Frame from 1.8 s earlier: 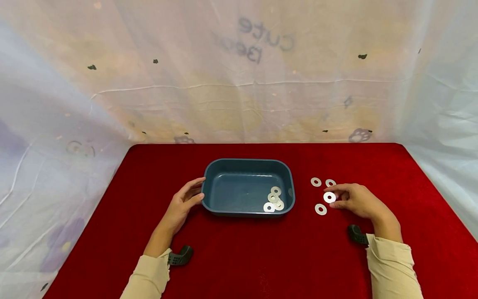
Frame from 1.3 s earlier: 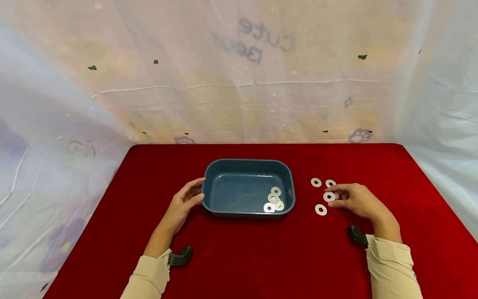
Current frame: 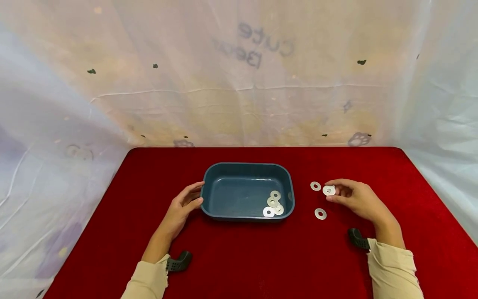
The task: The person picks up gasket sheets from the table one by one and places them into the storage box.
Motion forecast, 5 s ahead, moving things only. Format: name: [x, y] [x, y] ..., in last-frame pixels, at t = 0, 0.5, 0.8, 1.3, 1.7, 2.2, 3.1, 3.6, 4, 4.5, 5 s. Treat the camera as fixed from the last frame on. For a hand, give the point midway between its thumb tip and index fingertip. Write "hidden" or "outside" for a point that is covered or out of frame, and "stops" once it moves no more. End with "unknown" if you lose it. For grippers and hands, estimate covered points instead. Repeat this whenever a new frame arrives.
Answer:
silver metal ring gasket: [329, 190] [329, 189] [329, 189] [329, 187] [329, 186] [329, 186] [328, 186] [330, 185] [331, 183] [327, 184] [318, 186]
right hand: [325, 194] [324, 192] [325, 192] [325, 190] [325, 189] [324, 189] [324, 189] [325, 187] [326, 186] [322, 187] [315, 188]

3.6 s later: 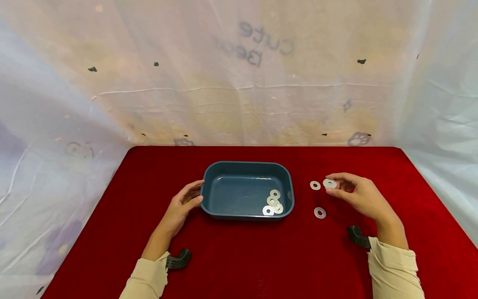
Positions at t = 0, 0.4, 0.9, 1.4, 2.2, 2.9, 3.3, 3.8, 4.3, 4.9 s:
silver metal ring gasket: [329, 184] [330, 182] [326, 183] [318, 185] [309, 186] [299, 191] [295, 194] [292, 196] [278, 208] [278, 208]
right hand: [325, 186] [326, 185] [322, 186] [315, 187] [305, 189] [294, 194] [290, 198] [287, 201] [288, 199] [304, 192]

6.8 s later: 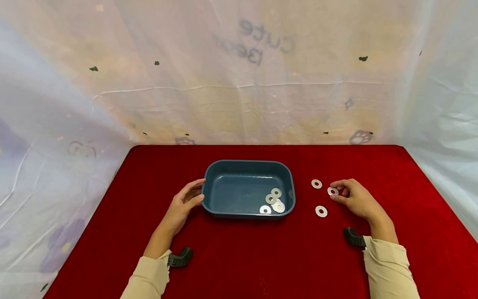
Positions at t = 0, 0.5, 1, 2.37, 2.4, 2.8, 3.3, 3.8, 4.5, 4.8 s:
silver metal ring gasket: [332, 191] [334, 193] [336, 194] [334, 192] [334, 192] [333, 190] [332, 187] [333, 184] [324, 174] [313, 175]
right hand: [329, 193] [330, 195] [329, 195] [329, 194] [329, 194] [328, 192] [326, 190] [327, 188] [320, 177] [308, 177]

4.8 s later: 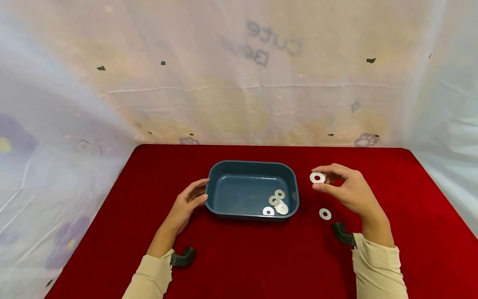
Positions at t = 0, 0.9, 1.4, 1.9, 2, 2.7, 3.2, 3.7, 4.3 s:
silver metal ring gasket: [317, 178] [303, 177] [294, 182] [273, 192] stops
right hand: [312, 180] [297, 179] [289, 184] [292, 185] [297, 182] [316, 184] [319, 187] stops

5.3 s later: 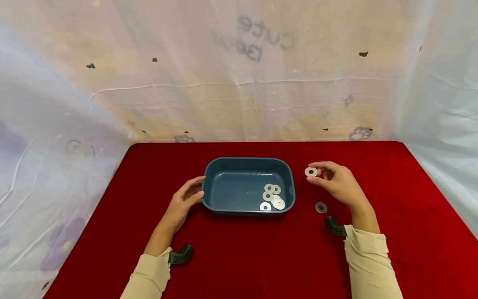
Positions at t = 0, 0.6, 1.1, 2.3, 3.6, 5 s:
silver metal ring gasket: [311, 172] [290, 182] [261, 186] stops
silver metal ring gasket: [321, 208] [321, 208] [321, 208] [320, 205] [321, 186] hidden
right hand: [307, 173] [288, 182] [309, 188] [316, 203] [317, 189] unknown

